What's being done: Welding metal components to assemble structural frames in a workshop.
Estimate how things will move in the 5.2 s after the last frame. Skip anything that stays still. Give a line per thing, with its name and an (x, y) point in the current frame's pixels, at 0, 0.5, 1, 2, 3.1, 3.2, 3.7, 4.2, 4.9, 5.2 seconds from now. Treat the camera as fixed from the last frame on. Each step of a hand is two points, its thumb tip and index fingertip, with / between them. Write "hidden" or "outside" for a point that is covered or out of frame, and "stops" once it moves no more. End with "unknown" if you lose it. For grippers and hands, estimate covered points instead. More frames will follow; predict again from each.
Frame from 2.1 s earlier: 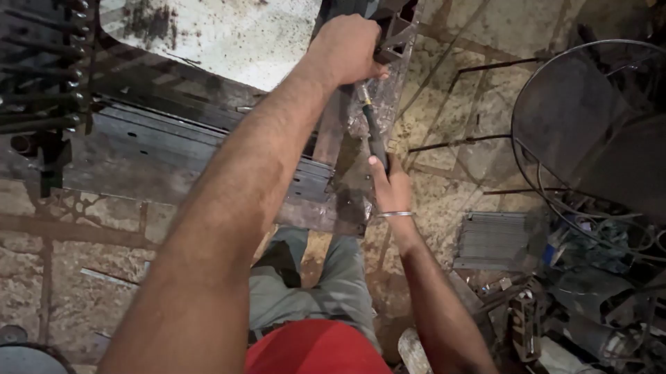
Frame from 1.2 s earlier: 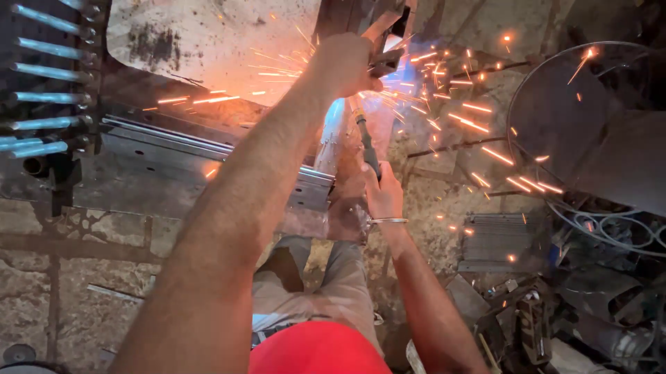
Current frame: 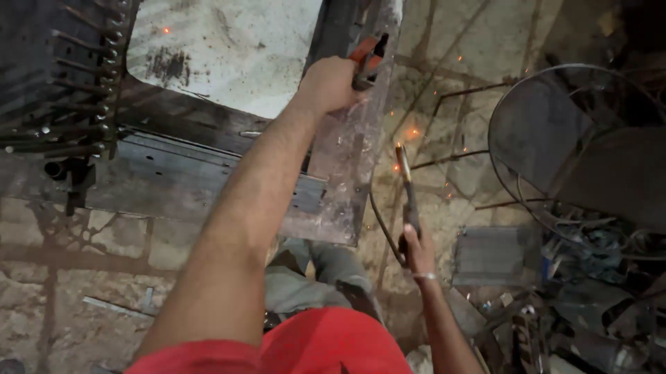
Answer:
black MIG welding torch: (410, 208) (423, 226) (264, 170) (281, 111) (283, 122) (285, 122) (292, 134) (304, 139) (315, 147) (316, 151)
left hand: (364, 104)/(349, 85) (343, 159)/(334, 149) (262, 150)/(270, 183) (287, 89)/(281, 123) (291, 98)/(292, 124) (293, 103)/(292, 131) (299, 112)/(302, 143) (307, 121)/(315, 149) (313, 131)/(323, 153) (312, 135)/(323, 152)
right hand: (407, 226)/(405, 230) (429, 245)/(426, 226) (277, 213)/(303, 178) (265, 115)/(285, 126) (273, 122)/(292, 133) (271, 124)/(291, 135) (282, 138)/(300, 143) (298, 147)/(316, 149) (308, 162)/(324, 158) (308, 167)/(325, 161)

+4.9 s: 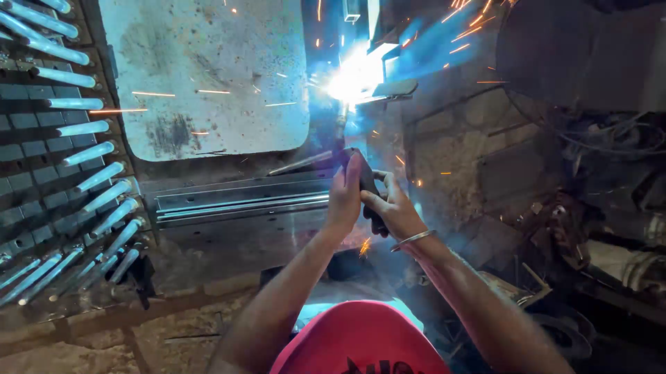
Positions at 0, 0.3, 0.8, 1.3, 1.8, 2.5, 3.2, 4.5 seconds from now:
black MIG welding torch: (359, 171) (360, 174) (362, 176) (367, 177) (374, 176) (380, 170) (384, 167) (390, 167)
left hand: (354, 158)/(366, 171) (353, 161)/(366, 170) (355, 164)/(367, 167) (361, 166)/(374, 174) (370, 165)/(384, 172) (383, 165)/(391, 167) (391, 163)/(400, 160) (394, 165)/(403, 167)
right hand: (362, 192)/(369, 176) (363, 196)/(370, 178) (365, 199)/(373, 177) (372, 199)/(377, 180) (382, 199)/(384, 175) (397, 195)/(395, 170) (407, 192)/(401, 166) (416, 192)/(410, 166)

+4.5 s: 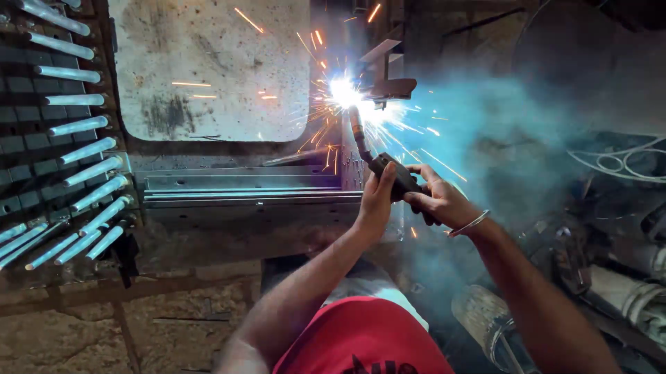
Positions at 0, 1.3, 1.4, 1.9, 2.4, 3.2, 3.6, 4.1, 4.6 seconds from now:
black MIG welding torch: (385, 168) (388, 168) (388, 168) (390, 168) (393, 166) (425, 169) (493, 162) outside (503, 39)
left hand: (388, 167)/(398, 170) (392, 167)/(403, 170) (392, 167)/(404, 169) (397, 166)/(411, 170) (398, 166)/(412, 170) (425, 165)/(435, 160) (385, 203)/(376, 191) (353, 244)/(345, 224) (408, 99)/(370, 85)
right hand: (408, 197)/(405, 170) (409, 196)/(407, 172) (409, 197)/(406, 172) (413, 194)/(410, 170) (418, 195)/(424, 169) (450, 180)/(437, 147) (504, 192)/(495, 166) outside (536, 30)/(504, 9)

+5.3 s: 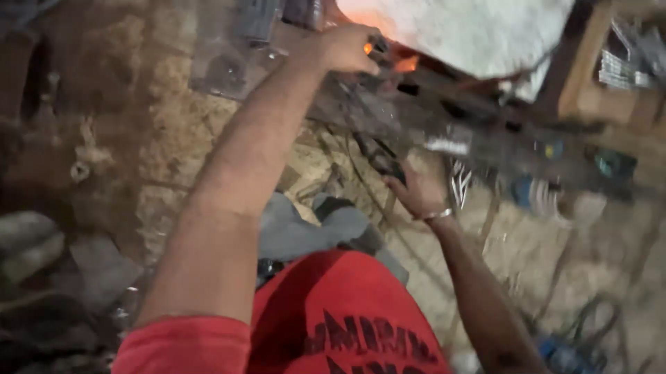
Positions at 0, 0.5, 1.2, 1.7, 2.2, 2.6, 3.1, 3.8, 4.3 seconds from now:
black MIG welding torch: (381, 158) (399, 141) (389, 133) (388, 132) (392, 129) stops
left hand: (375, 76)/(377, 50) (380, 69)/(371, 42) (375, 66)/(375, 50) (390, 80)/(376, 48) (382, 70)/(380, 48) (385, 75)/(377, 44) (388, 76)/(375, 52) (375, 61)/(372, 55) (374, 61)/(372, 43)
right hand: (386, 181)/(399, 159) (403, 158)/(419, 141) (390, 147)/(408, 130) (388, 145)/(405, 136) (393, 149)/(408, 137) stops

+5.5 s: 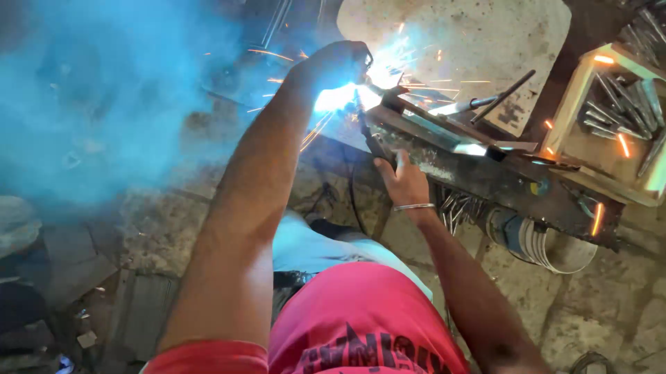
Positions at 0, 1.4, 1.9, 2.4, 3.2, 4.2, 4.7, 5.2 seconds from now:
black MIG welding torch: (376, 145) (409, 184) outside (529, 288) (458, 43) (447, 49) stops
left hand: (366, 81)/(363, 64) (371, 83)/(370, 54) (374, 87)/(357, 61) (378, 66)/(362, 57) (373, 62)/(352, 61) (373, 59)/(359, 59) (368, 67)/(354, 67) (368, 65)/(352, 66)
right hand: (377, 161)/(395, 158) (407, 211)/(422, 194) outside unknown

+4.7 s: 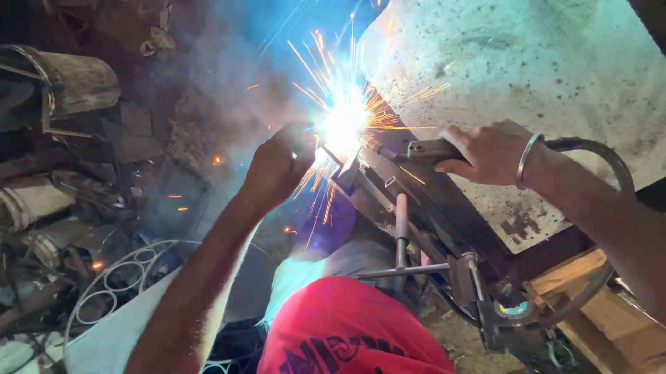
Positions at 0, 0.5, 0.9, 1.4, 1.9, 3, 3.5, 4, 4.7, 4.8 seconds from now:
black MIG welding torch: (429, 152) (429, 150) (432, 149) (447, 137) (652, 238) (563, 260) (544, 271) stops
left hand: (314, 143)/(311, 129) (312, 143)/(308, 128) (315, 149)/(317, 132) (317, 144)/(310, 123) (319, 140)/(308, 118) (322, 115)/(330, 101) (322, 157)/(318, 127) (314, 158)/(317, 126) (322, 152)/(318, 127) (322, 142)/(319, 117)
right hand: (441, 170)/(451, 136) (441, 169)/(451, 138) (443, 168)/(454, 137) (460, 164)/(465, 123) (631, 283)/outside (508, 285)/(545, 272) (404, 226)/(447, 227) (381, 256)/(385, 243) (375, 227)/(398, 222) (384, 207)/(401, 207)

